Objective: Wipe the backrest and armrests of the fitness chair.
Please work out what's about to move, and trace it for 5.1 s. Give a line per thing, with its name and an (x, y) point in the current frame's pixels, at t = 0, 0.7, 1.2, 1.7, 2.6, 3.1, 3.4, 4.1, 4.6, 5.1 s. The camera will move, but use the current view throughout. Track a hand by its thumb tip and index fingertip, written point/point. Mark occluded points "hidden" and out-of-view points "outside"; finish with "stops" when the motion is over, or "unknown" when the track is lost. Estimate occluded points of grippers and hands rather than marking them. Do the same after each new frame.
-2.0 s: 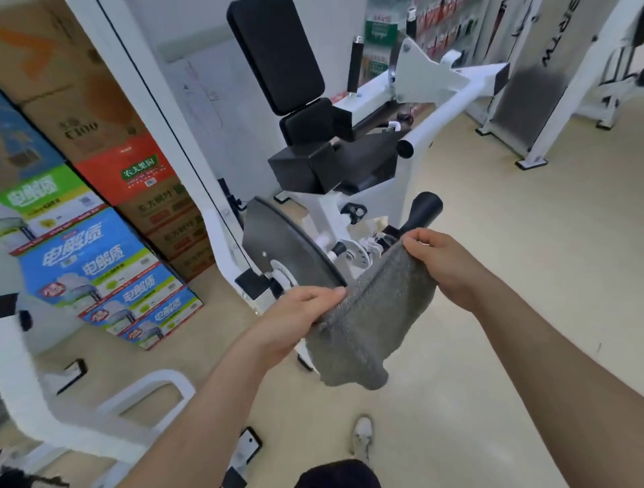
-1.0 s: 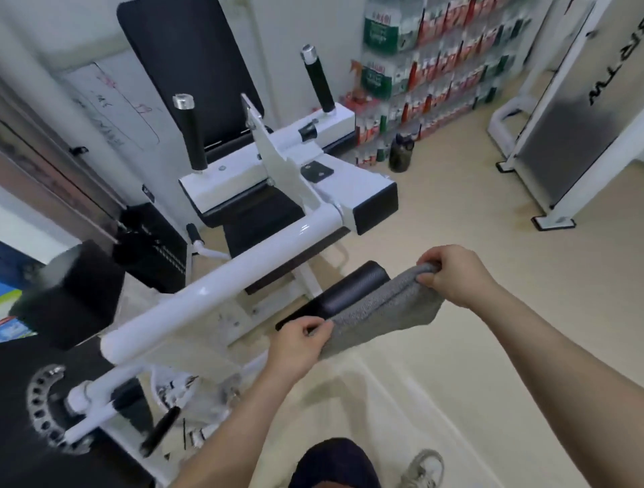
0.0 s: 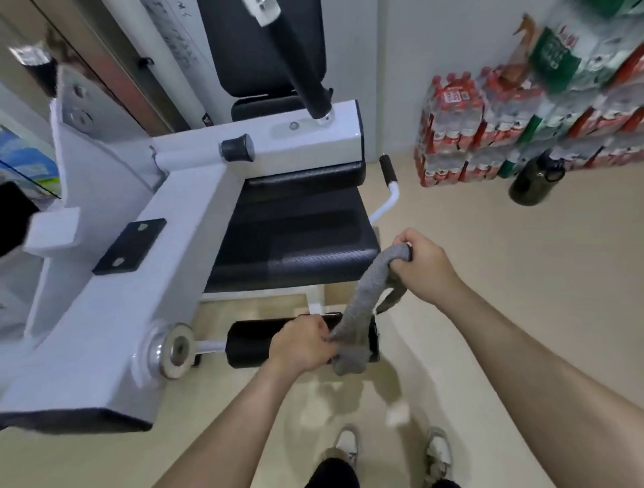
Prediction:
gray cleaning cloth: (364, 307) (355, 293) (358, 275) (354, 270) (357, 293) (313, 298) (281, 300) (274, 298) (267, 296) (333, 274)
left hand: (339, 344)/(330, 342) (360, 248)/(347, 261) (339, 233)/(327, 220) (352, 252)/(343, 241) (377, 273)/(350, 242) (310, 271)/(292, 250) (280, 276)/(259, 252) unknown
right hand: (399, 260)/(394, 254) (368, 252)/(370, 252) (357, 230)/(363, 216) (343, 224)/(344, 231) (349, 252)/(352, 245) (277, 272)/(279, 252) (243, 271)/(242, 249) unknown

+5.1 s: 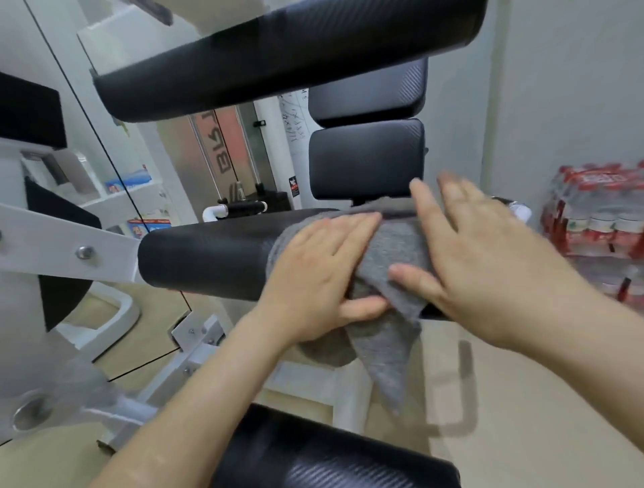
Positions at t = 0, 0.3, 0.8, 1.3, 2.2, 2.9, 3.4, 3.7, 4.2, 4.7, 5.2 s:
gray cleaning cloth: (380, 277) (320, 271) (378, 252) (422, 289) (306, 288) (214, 261) (385, 271) (454, 285) (453, 284) (395, 213) (403, 218)
left hand: (388, 292)/(371, 225) (339, 299)/(323, 221) (534, 244)/(501, 249) (417, 203)/(405, 216) (280, 219)/(280, 237) (203, 216)/(206, 225) (408, 212)/(413, 208) (471, 217)/(451, 216) (478, 239)/(451, 213) (462, 211)/(429, 191) (450, 216)/(407, 193)
right hand: (385, 266)/(414, 188) (337, 294)/(345, 215) (509, 200)/(482, 146) (385, 183)/(385, 215) (272, 207)/(267, 210) (213, 210)/(214, 213) (378, 193)/(376, 211) (459, 204)/(448, 230) (444, 197)/(431, 204) (431, 193)/(417, 202) (418, 201)/(407, 207)

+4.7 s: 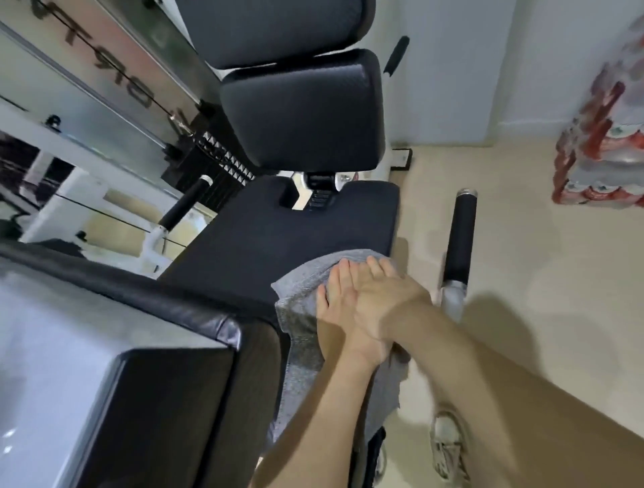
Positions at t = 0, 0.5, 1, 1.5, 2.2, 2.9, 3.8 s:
gray cleaning cloth: (307, 322) (327, 296) (336, 247) (345, 231) (303, 236) (275, 228) (243, 213)
left hand: (388, 294)/(359, 250) (392, 256)/(343, 225) (392, 214)/(345, 191) (393, 192)/(353, 174) (344, 244)/(311, 244) (242, 217)/(217, 217) (238, 210)/(225, 212)
right hand: (348, 288)/(348, 257) (351, 251)/(349, 228) (354, 209)/(349, 193) (350, 186)/(347, 174) (329, 230)/(311, 232) (235, 207)/(224, 210) (241, 203)/(233, 203)

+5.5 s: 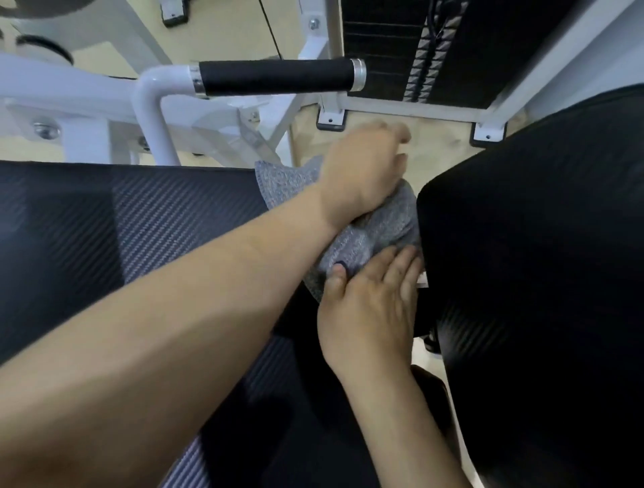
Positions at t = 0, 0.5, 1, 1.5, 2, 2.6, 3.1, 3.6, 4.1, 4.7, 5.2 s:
gray cleaning cloth: (357, 236) (332, 232) (353, 254) (380, 216) (329, 222) (263, 262) (282, 252) (322, 286) (265, 303) (294, 288) (304, 346)
left hand: (395, 160)/(394, 144) (385, 165)/(364, 175) (410, 203)/(405, 185) (375, 207)/(379, 171) (333, 147)/(315, 165) (203, 310)/(202, 259) (282, 145)/(271, 163) (410, 209)/(420, 203) (350, 328)/(356, 284) (383, 329)/(375, 302) (389, 277)/(394, 245)
right hand: (344, 264)/(397, 242) (365, 206)/(403, 176) (339, 251)/(403, 228) (317, 274)/(368, 233) (328, 189)/(357, 168) (192, 380)/(190, 300) (296, 180)/(306, 162) (371, 236)/(418, 212) (304, 386)/(347, 319) (348, 369)/(343, 367) (326, 300)/(348, 277)

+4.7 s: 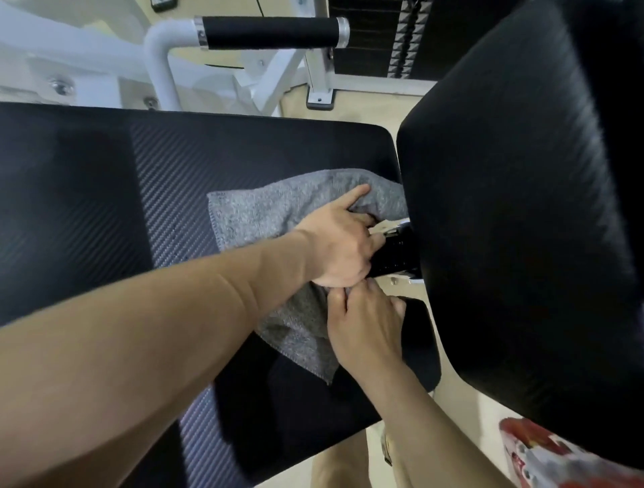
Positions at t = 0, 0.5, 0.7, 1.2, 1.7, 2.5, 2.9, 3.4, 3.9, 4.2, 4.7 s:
gray cleaning cloth: (292, 223) (302, 268) (326, 257) (332, 217) (360, 270) (355, 348) (438, 394) (410, 265) (395, 200) (414, 295) (431, 370)
left hand: (371, 254)/(363, 239) (374, 206)/(378, 180) (338, 191)/(352, 185) (302, 234)/(327, 198) (358, 317)/(361, 271) (447, 390)/(451, 365) (423, 355)/(427, 363) (402, 229)/(405, 234) (390, 171)/(399, 153) (412, 273)/(422, 270) (427, 395)/(436, 390)
right hand: (340, 285)/(337, 294) (320, 222)/(339, 211) (346, 205)/(351, 204) (320, 217)/(327, 234) (356, 324)/(375, 306) (446, 380)/(442, 367) (463, 379)/(452, 370) (406, 333)/(401, 293) (374, 290)/(408, 249) (418, 380)/(418, 355) (446, 384)/(449, 364)

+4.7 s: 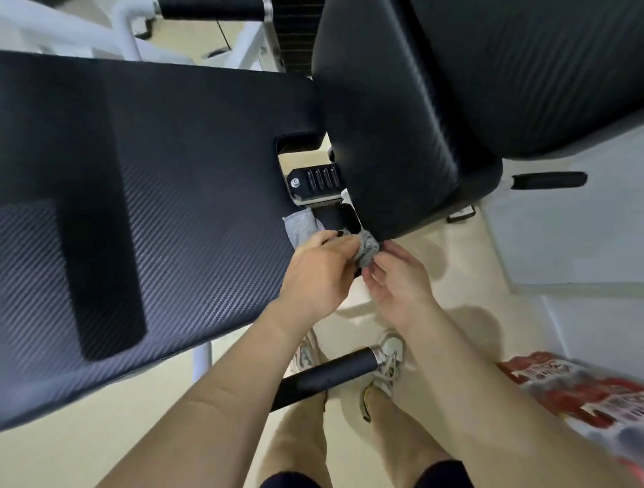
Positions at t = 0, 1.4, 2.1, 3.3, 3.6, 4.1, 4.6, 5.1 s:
gray cleaning cloth: (354, 244) (328, 286) (243, 301) (217, 256) (209, 267) (234, 222) (219, 224) (229, 234)
left hand: (352, 264)/(359, 259) (308, 321)/(319, 275) (211, 321)/(218, 299) (215, 286)/(213, 270) (185, 261)/(181, 254) (182, 234)/(170, 230) (127, 329)/(143, 301) (149, 224)/(136, 211)
right hand: (369, 257)/(368, 239) (313, 302)/(338, 261) (237, 327)/(242, 267) (268, 290)/(263, 260) (235, 248)/(209, 215) (237, 193)/(227, 154) (331, 263)/(317, 262) (317, 190)/(306, 177)

